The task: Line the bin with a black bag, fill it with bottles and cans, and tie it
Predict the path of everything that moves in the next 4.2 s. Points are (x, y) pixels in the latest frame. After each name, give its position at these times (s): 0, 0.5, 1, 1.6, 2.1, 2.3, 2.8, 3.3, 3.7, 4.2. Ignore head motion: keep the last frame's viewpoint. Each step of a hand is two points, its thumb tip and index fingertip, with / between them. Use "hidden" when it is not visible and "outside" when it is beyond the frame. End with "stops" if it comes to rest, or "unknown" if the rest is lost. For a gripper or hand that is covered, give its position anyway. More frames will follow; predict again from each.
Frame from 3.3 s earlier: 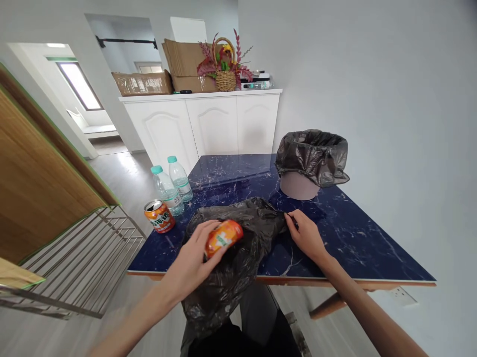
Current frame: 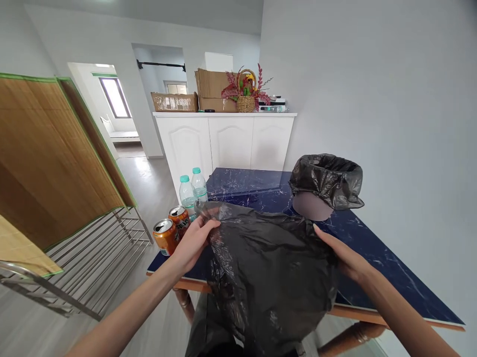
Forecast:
black plastic bag: (268, 273) (280, 272) (266, 247) (265, 247) (255, 240) (255, 261) (257, 257) (258, 257) (257, 257) (260, 241)
right hand: (310, 226)/(299, 230) (328, 238)/(320, 243) (314, 240)/(317, 246) (318, 233)/(322, 237) (309, 234)/(314, 235) (306, 234)/(309, 223) (277, 253)/(273, 234) (286, 242)/(285, 228) (286, 242)/(286, 227) (313, 274)/(303, 255)

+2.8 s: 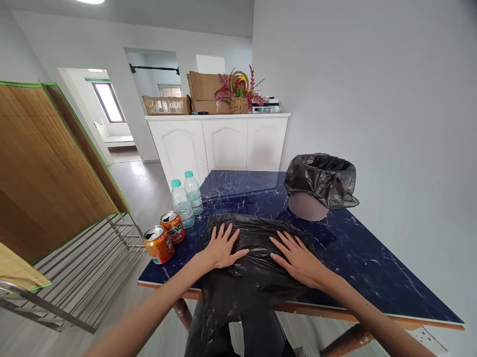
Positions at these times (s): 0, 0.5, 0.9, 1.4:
black plastic bag: (253, 263) (254, 262) (253, 262) (255, 247)
left hand: (250, 250)/(241, 230) (236, 228)/(235, 216) (217, 337)/(238, 279) (208, 242)/(212, 248)
right hand: (273, 257)/(269, 238) (283, 246)/(282, 231) (282, 246)/(283, 230) (310, 278)/(300, 259)

